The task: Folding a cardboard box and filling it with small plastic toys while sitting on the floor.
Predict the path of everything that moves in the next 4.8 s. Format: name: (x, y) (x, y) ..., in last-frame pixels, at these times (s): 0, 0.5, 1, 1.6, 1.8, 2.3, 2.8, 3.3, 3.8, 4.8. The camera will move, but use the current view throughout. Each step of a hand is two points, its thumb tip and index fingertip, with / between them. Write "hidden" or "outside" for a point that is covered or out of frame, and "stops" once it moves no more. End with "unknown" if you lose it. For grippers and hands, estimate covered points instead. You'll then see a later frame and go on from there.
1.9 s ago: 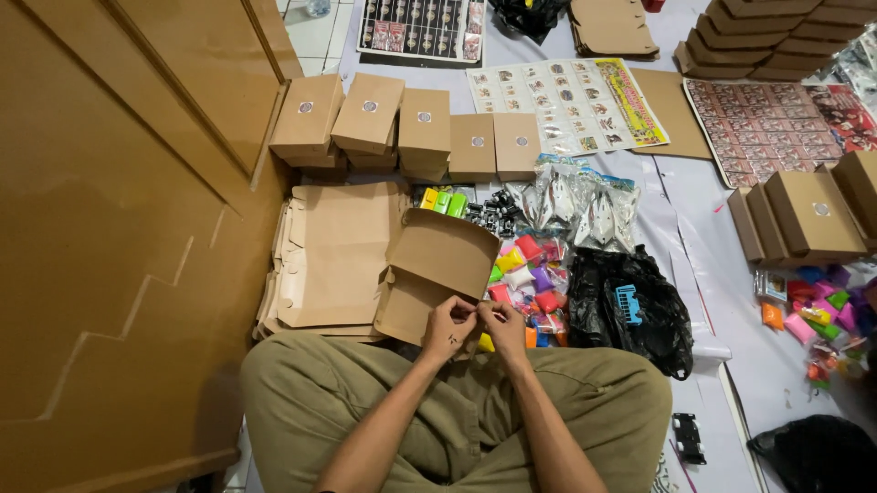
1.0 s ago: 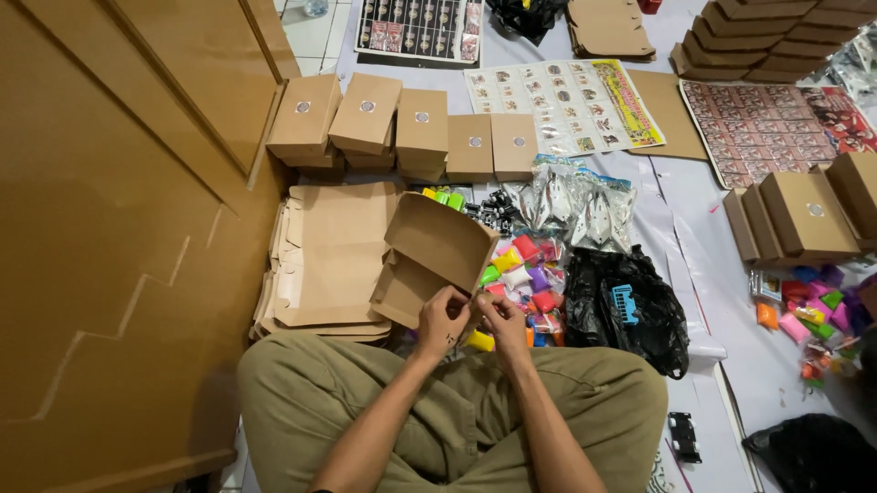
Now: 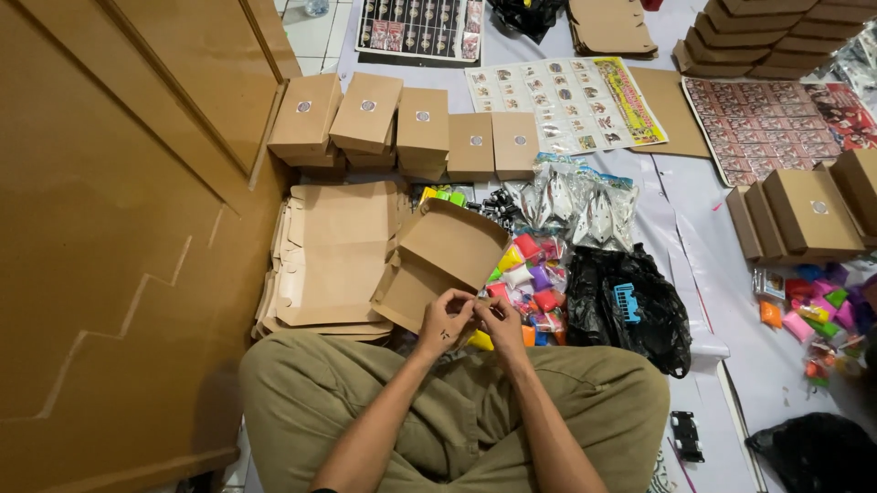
right hand: (476, 306)/(481, 310) (478, 302)/(482, 309) (481, 303)/(486, 310) (481, 303)/(486, 305) (481, 302)/(487, 304) (477, 307)/(481, 304) (476, 307)/(481, 303) (482, 304)/(483, 299) (485, 303)/(486, 299) (482, 302)/(489, 295)

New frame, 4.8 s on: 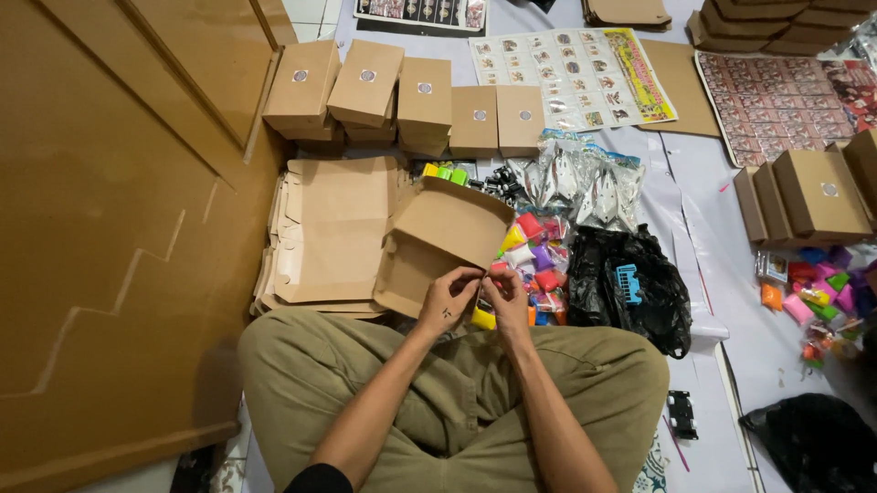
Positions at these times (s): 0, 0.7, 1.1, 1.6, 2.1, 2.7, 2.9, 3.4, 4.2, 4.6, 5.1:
open brown cardboard clamshell box: (441, 251) (462, 247) (473, 245) (473, 245) (469, 249) (472, 247) (469, 246) (465, 248) (486, 258) (484, 255) (464, 246)
left hand: (477, 281)/(483, 275) (469, 280)/(478, 268) (427, 243)/(408, 236) (419, 243)/(410, 241) (407, 250)/(413, 235) (407, 245)/(414, 239) (413, 249)/(419, 241) (414, 238)/(411, 233) (434, 260)/(441, 248) (445, 259)/(442, 250) (415, 248)/(408, 249)
right hand: (484, 280)/(492, 273) (505, 274)/(511, 271) (512, 271)/(518, 262) (512, 275)/(515, 269) (509, 272)/(517, 262) (517, 268)/(524, 260) (517, 268)/(523, 260) (512, 265)/(533, 251) (451, 268)/(450, 255) (445, 274)/(448, 263) (505, 246)/(531, 225)

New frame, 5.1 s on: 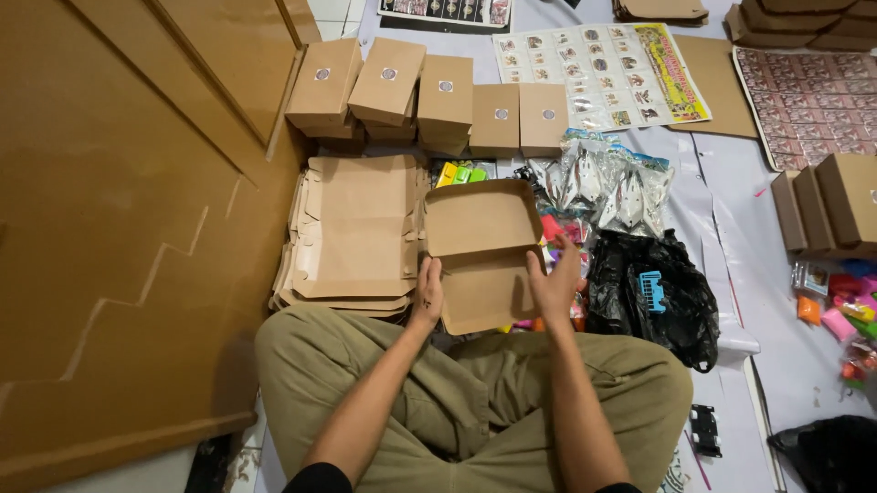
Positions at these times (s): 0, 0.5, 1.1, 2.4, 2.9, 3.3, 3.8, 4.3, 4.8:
open brown cardboard clamshell box: (485, 253) (499, 259) (506, 263) (515, 272) stops
left hand: (436, 255)/(428, 255) (474, 254)/(453, 251) (464, 280)/(468, 268) (462, 267)/(460, 278) (461, 269)/(458, 280) (463, 268)/(460, 278) (461, 263)/(469, 258) (464, 270)/(471, 266) (467, 268)/(471, 270)
right hand: (527, 254)/(555, 234) (544, 252)/(553, 244) (471, 280)/(463, 270) (475, 275)/(473, 273) (473, 276)/(472, 274) (471, 280)/(469, 273) (471, 281)/(476, 271) stops

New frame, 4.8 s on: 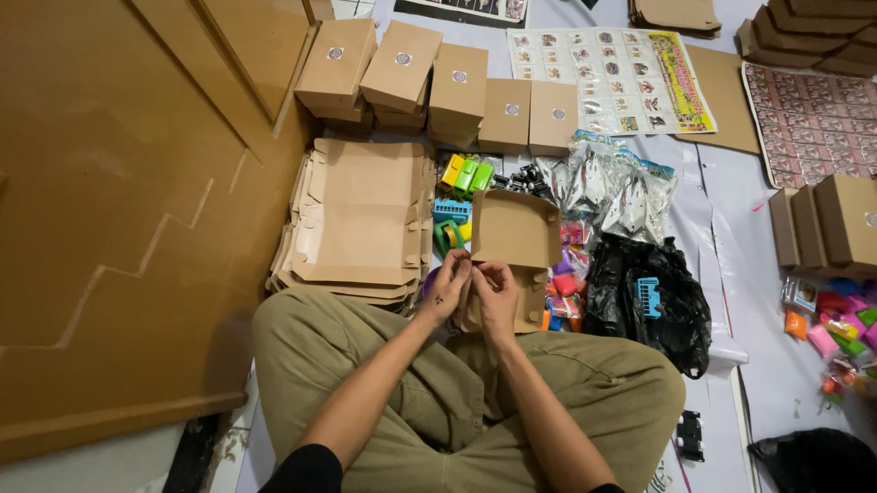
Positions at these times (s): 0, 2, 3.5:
open brown cardboard clamshell box: (513, 263) (476, 301) (507, 244)
left hand: (471, 258)/(474, 260) (427, 218)/(437, 225) (458, 247)/(448, 237)
right hand: (475, 267)/(482, 266) (570, 252)/(545, 227) (546, 256)/(548, 246)

